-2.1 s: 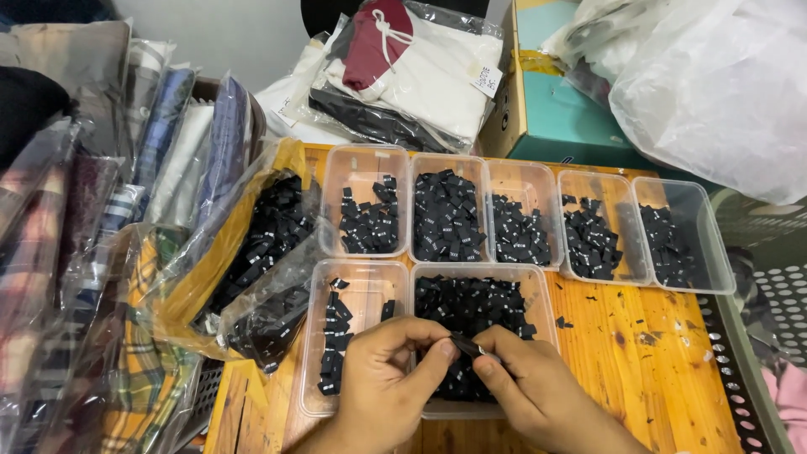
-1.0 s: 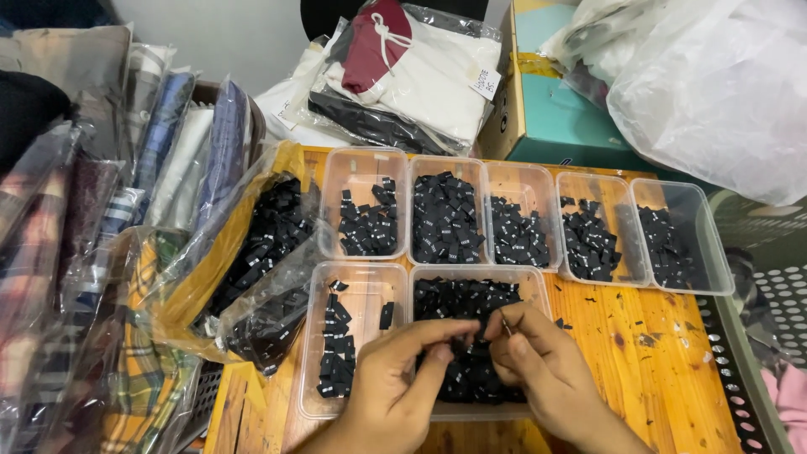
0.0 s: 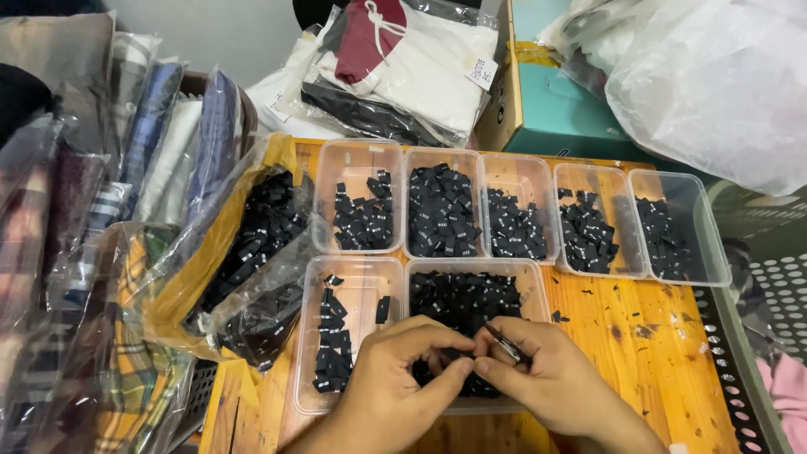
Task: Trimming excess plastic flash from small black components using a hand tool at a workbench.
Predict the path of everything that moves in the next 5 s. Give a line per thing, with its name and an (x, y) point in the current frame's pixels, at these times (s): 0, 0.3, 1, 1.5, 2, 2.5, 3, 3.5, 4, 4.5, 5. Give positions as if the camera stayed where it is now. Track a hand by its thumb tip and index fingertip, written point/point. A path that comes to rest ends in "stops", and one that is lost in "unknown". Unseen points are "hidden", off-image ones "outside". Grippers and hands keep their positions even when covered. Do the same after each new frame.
black thread snips: (507, 346) (504, 322) (471, 344) stops
small black tag: (464, 354) (448, 330) (443, 330) (447, 334) stops
left hand: (468, 360)/(476, 348) (444, 339)/(442, 330) (444, 340)/(426, 318) (447, 345)/(430, 318) (447, 345)/(429, 317) (449, 346)/(429, 316) (448, 346)/(431, 318) (449, 347)/(429, 317) (448, 346)/(430, 315) (450, 348)/(430, 317) (453, 353)/(431, 319)
right hand: (475, 360)/(486, 366) (512, 328)/(479, 340) (476, 353)/(465, 369) (476, 356)/(468, 369) (477, 360)/(463, 365) (477, 362)/(461, 361) (477, 362)/(463, 361) stops

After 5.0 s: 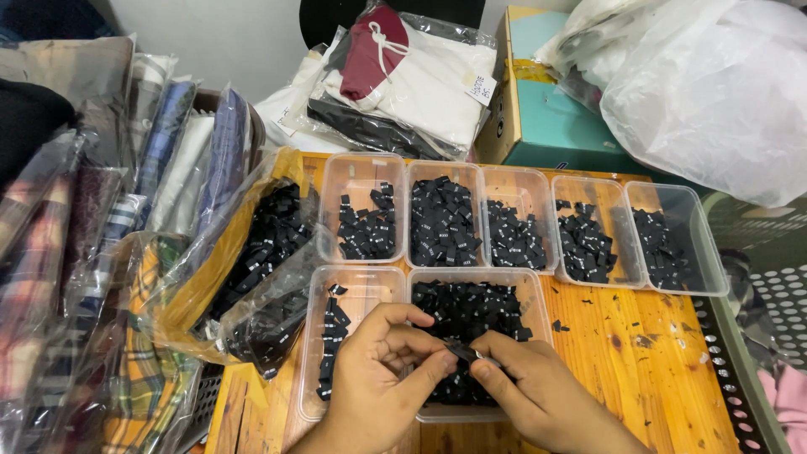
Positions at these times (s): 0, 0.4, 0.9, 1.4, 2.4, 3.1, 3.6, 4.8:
black thread snips: (474, 354) (473, 354) (472, 352) (470, 352) (515, 308) (531, 306) (538, 316) (507, 325)
left hand: (454, 359)/(432, 326) (453, 357)/(430, 325) (444, 344)/(418, 318) (444, 344)/(419, 322) (381, 328)/(394, 319) (360, 329)/(376, 327) (355, 363)/(382, 356) (428, 367)/(429, 333)
right hand: (477, 365)/(467, 372) (476, 362)/(467, 372) (476, 362)/(467, 372) (475, 360)/(467, 374) (526, 318)/(499, 326) (496, 323)/(509, 319) (495, 331)/(531, 330) (455, 353)/(464, 338)

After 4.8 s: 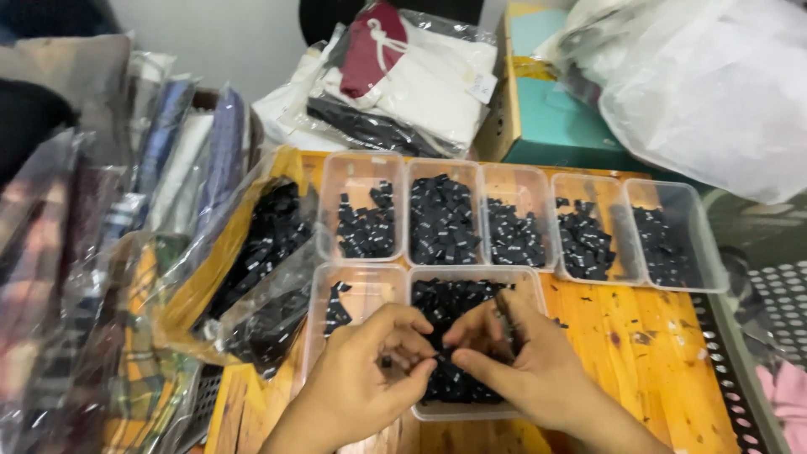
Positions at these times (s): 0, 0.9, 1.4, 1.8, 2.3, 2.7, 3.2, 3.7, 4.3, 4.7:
black thread snips: (507, 324) (607, 238) (585, 253) (535, 298) (480, 317) (499, 221) (499, 276) (482, 334) (516, 286) (533, 282)
small black tag: (440, 352) (560, 237) hidden hidden hidden hidden hidden hidden hidden hidden
small black tag: hidden hidden (390, 315) (408, 331) (431, 348) (485, 246) hidden hidden hidden hidden
left hand: (427, 366)/(429, 332) (354, 358)/(387, 345) (388, 335)/(395, 304) (413, 339)/(405, 309) (421, 346)/(422, 315) (400, 311)/(396, 298) (389, 301)/(387, 284) (387, 302)/(386, 287) (422, 324)/(425, 316) (463, 327)/(466, 315)
right hand: (455, 352)/(464, 337) (577, 240)/(601, 255) (567, 255)/(580, 265) (483, 319)/(497, 309) (443, 342)/(477, 329) (486, 248)/(511, 245) (487, 299)/(511, 290) (486, 366)/(493, 337) (484, 322)/(520, 307) (486, 324)/(525, 306)

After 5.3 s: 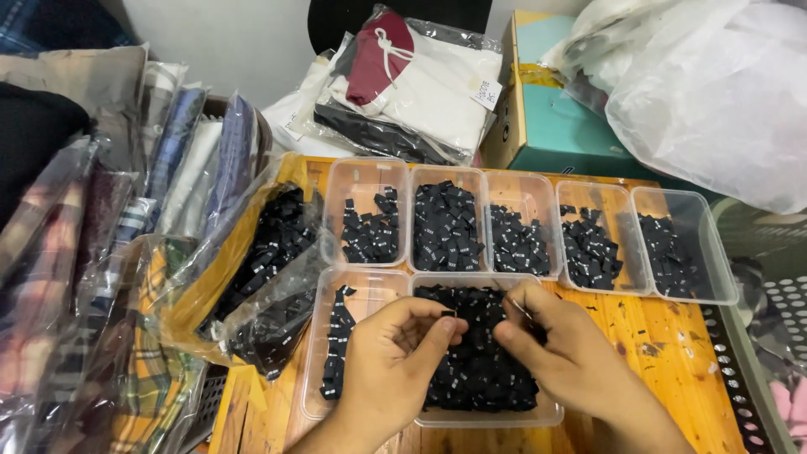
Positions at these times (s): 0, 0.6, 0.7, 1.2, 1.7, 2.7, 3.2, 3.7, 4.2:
black thread snips: (527, 318) (483, 320) (478, 323) (475, 325) (475, 324) (506, 316) (494, 318) (472, 332) (470, 333)
small black tag: (450, 314) (441, 312) (441, 312) (441, 313) (443, 314) (467, 329) (450, 316) (436, 313) (440, 316)
left hand: (449, 321)/(454, 319) (440, 318)/(447, 312) (440, 319)/(447, 315) (441, 321)/(447, 318) (442, 320)/(449, 316) (459, 337)/(449, 331) (445, 324)/(442, 314) (435, 324)/(430, 309) (438, 327)/(436, 312)
right hand: (500, 322)/(518, 334) (488, 329)/(470, 324) (486, 334)/(466, 322) (481, 338)/(464, 325) (479, 335)/(464, 325) (482, 331)/(481, 331) (501, 318)/(472, 330) (479, 343)/(469, 354) (477, 350)/(465, 350)

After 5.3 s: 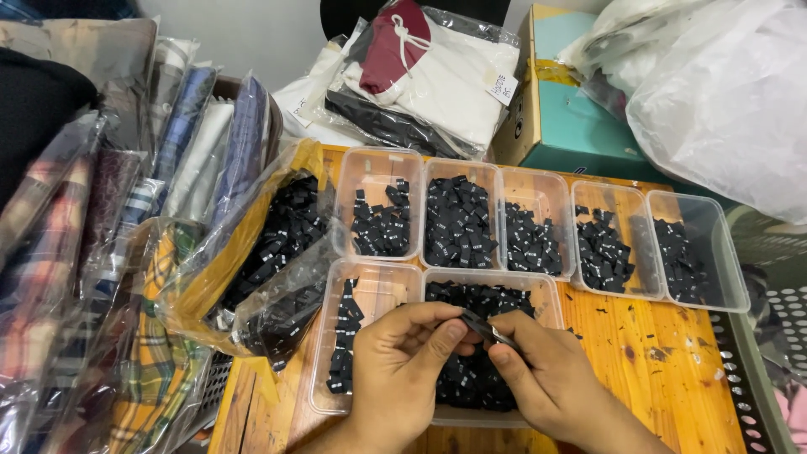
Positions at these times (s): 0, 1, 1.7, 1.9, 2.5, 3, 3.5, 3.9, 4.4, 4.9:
black thread snips: (490, 332) (490, 334) (492, 336) (491, 335) (504, 322) (526, 311) (523, 287) (438, 223) (435, 214) (517, 318)
small black tag: (463, 315) (463, 317) (465, 322) (465, 323) (469, 317) (492, 326) (492, 294) hidden hidden hidden
left hand: (462, 326)/(461, 313) (459, 327)/(463, 317) (464, 332)/(465, 322) (465, 331)/(466, 324) (462, 327)/(466, 315) (477, 339)/(479, 294) (389, 306)/(404, 282) (300, 329)/(295, 294) (304, 327)/(307, 295) (318, 328)/(319, 294)
right hand: (498, 352)/(484, 339) (499, 354)/(487, 341) (498, 356)/(486, 340) (499, 356)/(487, 338) (512, 337)/(500, 339) (511, 330)/(503, 309) (491, 297)/(499, 313) (427, 235)/(434, 234) (415, 218)/(411, 216) (497, 333)/(499, 323)

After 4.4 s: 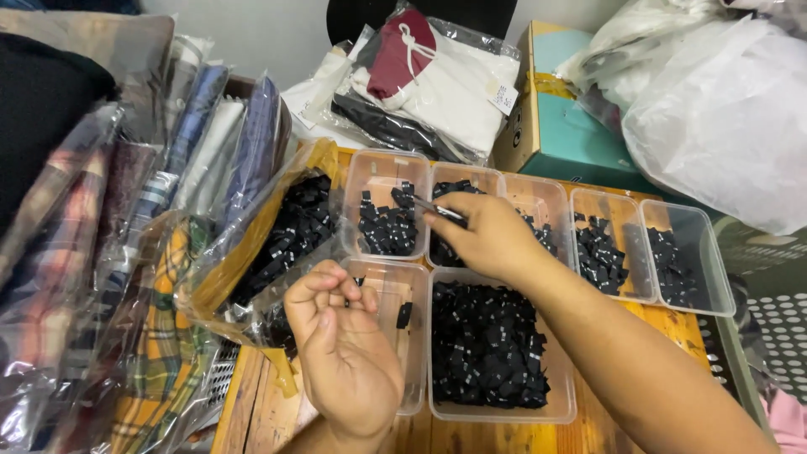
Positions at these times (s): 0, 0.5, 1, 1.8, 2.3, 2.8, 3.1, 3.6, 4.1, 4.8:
black thread snips: (446, 214) (524, 316) (479, 318) (548, 336) (534, 315) (526, 335) (526, 336) (518, 349) stops
small black tag: hidden hidden hidden (506, 327) (491, 320) (494, 317) (496, 323) (500, 328) stops
left hand: (329, 317)/(332, 287) (343, 319)/(343, 287) (343, 321)/(344, 288) (504, 337)/(504, 320) (481, 325)/(492, 317) (485, 324)/(488, 319) (487, 326)/(494, 329) (493, 333)/(496, 336) stops
right hand: (427, 218)/(422, 216) (505, 330)/(506, 321) (472, 338)/(468, 311) (509, 341)/(509, 297) (519, 330)/(501, 299) (535, 349)/(508, 318) (542, 343)/(498, 332) (532, 362)/(505, 341) stops

